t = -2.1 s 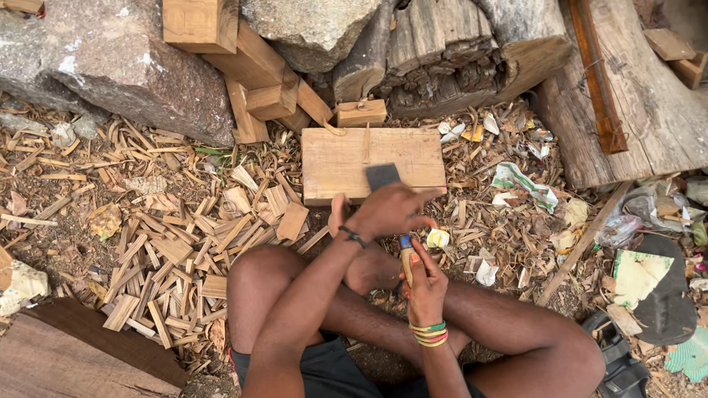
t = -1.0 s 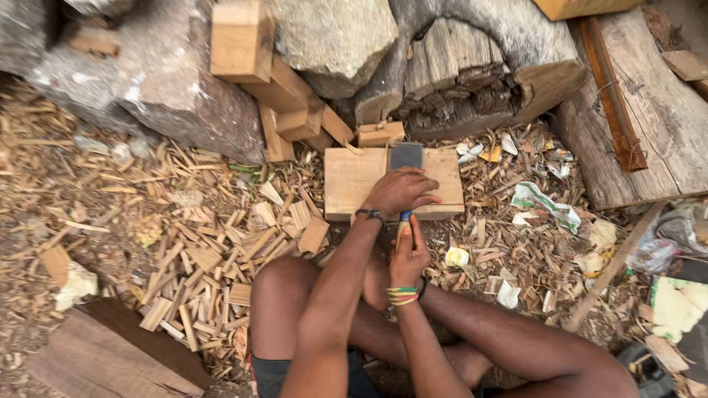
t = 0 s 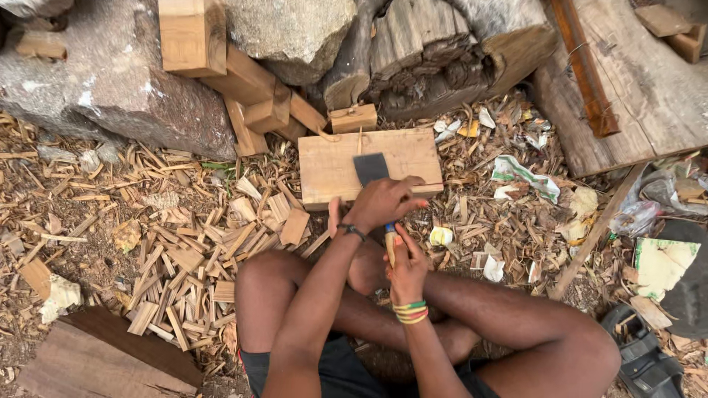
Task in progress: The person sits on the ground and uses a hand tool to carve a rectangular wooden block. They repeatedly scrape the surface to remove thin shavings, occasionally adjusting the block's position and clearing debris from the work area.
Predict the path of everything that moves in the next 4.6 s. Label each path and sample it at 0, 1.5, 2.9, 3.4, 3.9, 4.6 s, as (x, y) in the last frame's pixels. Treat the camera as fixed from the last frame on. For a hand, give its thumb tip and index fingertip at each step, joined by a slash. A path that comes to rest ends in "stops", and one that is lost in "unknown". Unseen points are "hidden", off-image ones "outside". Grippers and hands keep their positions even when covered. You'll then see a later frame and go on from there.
wide-bladed chisel with wooden handle: (384, 210) (383, 173) (400, 190) (399, 168) (394, 190) (396, 181)
large pale rectangular wooden block: (370, 166) (370, 166) (370, 166) (370, 166) (370, 166) (357, 152)
thin wooden peg: (360, 142) hidden (444, 22) outside outside outside
left hand: (425, 206)/(420, 183) (418, 173)/(413, 156) (429, 50)/(417, 48) outside (361, 183)/(356, 146) (332, 184)/(298, 139)
right hand: (398, 242)/(396, 229) (401, 199)/(398, 186) (403, 226)/(410, 212) (400, 204)/(405, 192) (394, 226)/(396, 219) (396, 208)/(399, 216)

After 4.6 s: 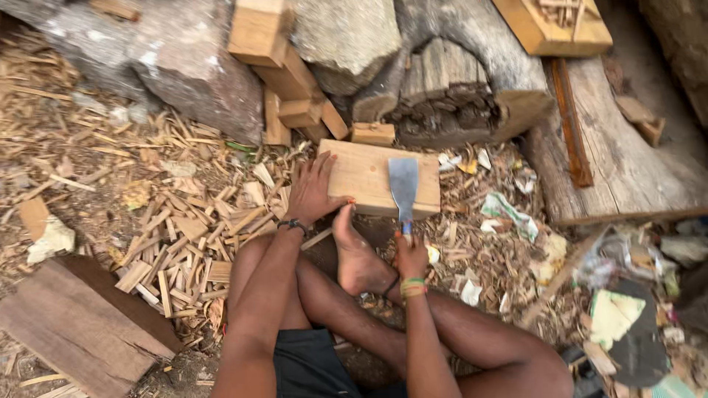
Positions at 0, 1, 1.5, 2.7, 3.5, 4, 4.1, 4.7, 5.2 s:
wide-bladed chisel with wooden handle: (405, 212) (466, 208) (452, 248) (466, 293) (463, 258) (485, 228) (485, 223) (478, 199) (513, 324)
large pale rectangular wooden block: (378, 178) (386, 200) (387, 220) (377, 260) (388, 217) (401, 178) (396, 173) (395, 165) (394, 203)
left hand: (352, 201)/(330, 155) (340, 205)/(313, 192) (331, 228)/(320, 203) (391, 179)/(379, 182) (345, 179)/(325, 158) (348, 224)/(338, 171) (341, 228)/(332, 176) (347, 185)/(315, 186) (283, 261)/(273, 252)
right hand: (401, 237)/(402, 245) (451, 220)/(450, 225) (439, 268)/(445, 273) (451, 306)/(452, 313) (451, 271)/(454, 275) (461, 238)/(463, 245) (460, 232)/(463, 240) (452, 208)/(462, 210) (484, 322)/(488, 321)

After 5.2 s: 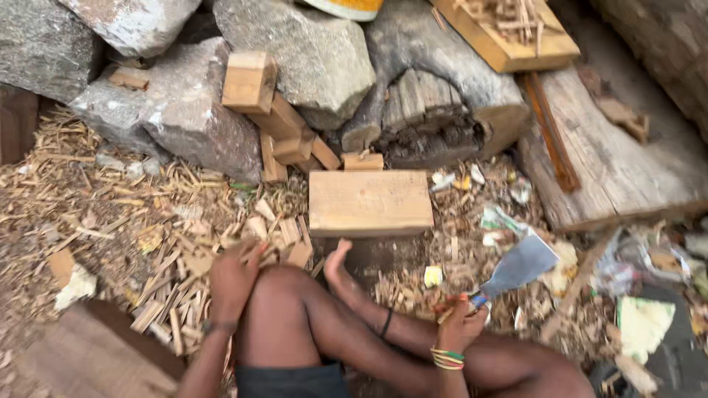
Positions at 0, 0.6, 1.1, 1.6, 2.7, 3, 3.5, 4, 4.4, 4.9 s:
wide-bladed chisel with wooden handle: (490, 290) (456, 239) (418, 183) (440, 209) (576, 250) (450, 215) (394, 187) (396, 196) (395, 204) (393, 211)
left hand: (263, 245)/(255, 239) (233, 396)/(202, 379) outside/(209, 388) (286, 389)/(266, 365) (219, 246)/(191, 228) (170, 262)/(151, 250) (190, 248)/(186, 235) (180, 245)/(187, 232) (195, 247)/(203, 243) (215, 224)/(208, 222)
right hand: (463, 290)/(468, 290) (431, 263)/(438, 264) (391, 198)/(398, 201) (421, 237)/(433, 229) (545, 282)/(552, 285) (444, 240)/(448, 236) (392, 209)/(396, 207) (394, 218)/(397, 217) (393, 223)/(394, 222) (391, 230)/(391, 229)

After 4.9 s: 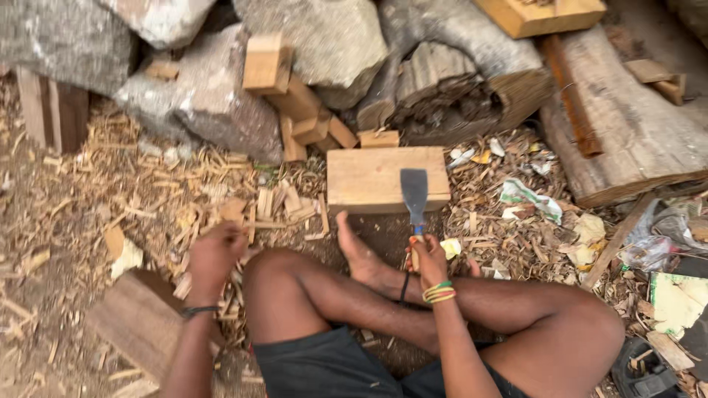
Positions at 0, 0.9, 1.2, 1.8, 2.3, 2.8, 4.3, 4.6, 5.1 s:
wide-bladed chisel with wooden handle: (417, 219) (402, 208) (416, 205) (395, 210) (388, 207) (385, 203) (419, 192) (431, 194) (432, 188)
left hand: (245, 229)/(238, 227) (375, 157)/(359, 166) (371, 158)/(361, 148) (428, 212)/(410, 215) (420, 205)/(408, 208) (418, 199)/(407, 200) (393, 181)/(384, 157) (387, 202)/(378, 158) (384, 202)/(372, 175)
right hand: (416, 237)/(415, 237) (397, 240)/(400, 241) (416, 235)/(433, 222) (406, 245)/(407, 233) (398, 242)/(399, 230) (395, 238)/(397, 223) (423, 218)/(430, 207) (421, 225)/(440, 209) (417, 204)/(447, 189)

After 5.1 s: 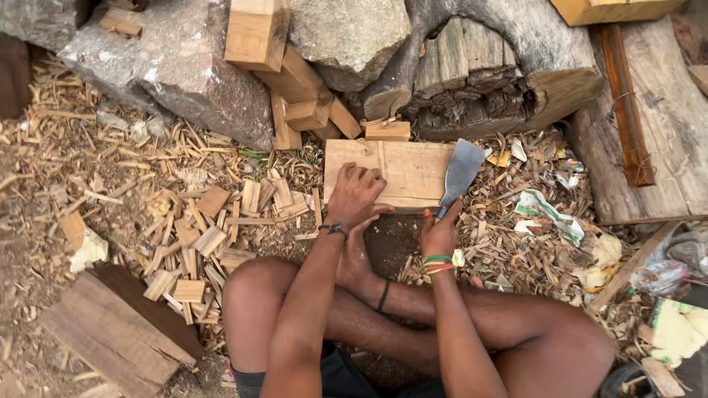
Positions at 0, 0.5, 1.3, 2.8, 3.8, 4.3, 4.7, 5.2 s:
wide-bladed chisel with wooden handle: (448, 199) (430, 225) (400, 193) stops
small flat light wood piece: hidden hidden hidden hidden (256, 150) (390, 115) (388, 114) (383, 119)
left hand: (392, 210)/(379, 179) (393, 218)/(381, 178) (393, 209)/(384, 174) (396, 182)/(388, 174) (388, 185)/(386, 176) stops
right hand: (428, 209)/(462, 196) (423, 232)/(447, 209) (398, 132)/(388, 116) (315, 125)/(315, 105) (278, 148)/(274, 140) (409, 114)/(405, 107) (406, 116)/(400, 109) (402, 121)/(398, 113)

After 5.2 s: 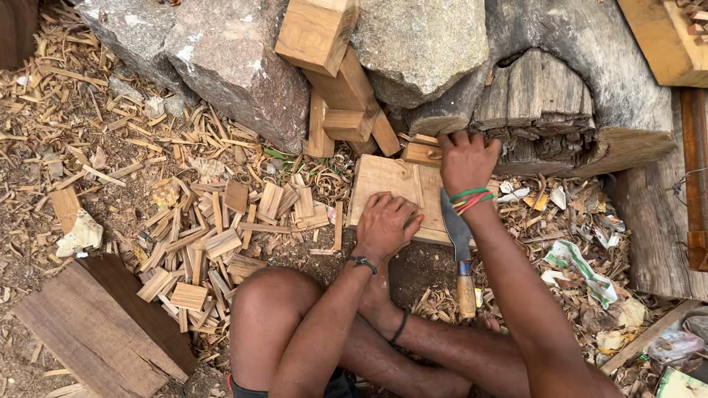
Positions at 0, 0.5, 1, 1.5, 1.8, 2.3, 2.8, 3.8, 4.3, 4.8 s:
small flat brown wood piece: (236, 197) (236, 197) (236, 197) (236, 197) (236, 197) (247, 166) (451, 123) (440, 131) (424, 127) (425, 128)
left hand: (421, 218)/(413, 209) (423, 214)/(415, 207) (421, 215)/(413, 206) (422, 210)/(415, 200) (430, 208)/(423, 195) (436, 207)/(426, 198) (421, 212)/(414, 204) stops
right hand: (447, 147)/(443, 137) (446, 142)/(440, 132) (436, 161)/(437, 133) (353, 159)/(347, 145) (243, 173)/(224, 167) (259, 165)/(248, 156) (460, 131)/(470, 124) (458, 133)/(458, 130) (433, 138)/(444, 125) (434, 142)/(431, 145)

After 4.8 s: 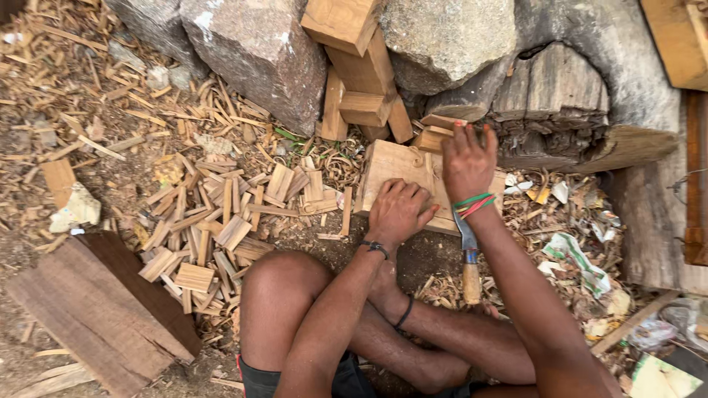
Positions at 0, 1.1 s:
left hand: (435, 207)/(425, 197) (432, 210)/(420, 169)
right hand: (451, 137)/(446, 139) (447, 268)/(472, 262)

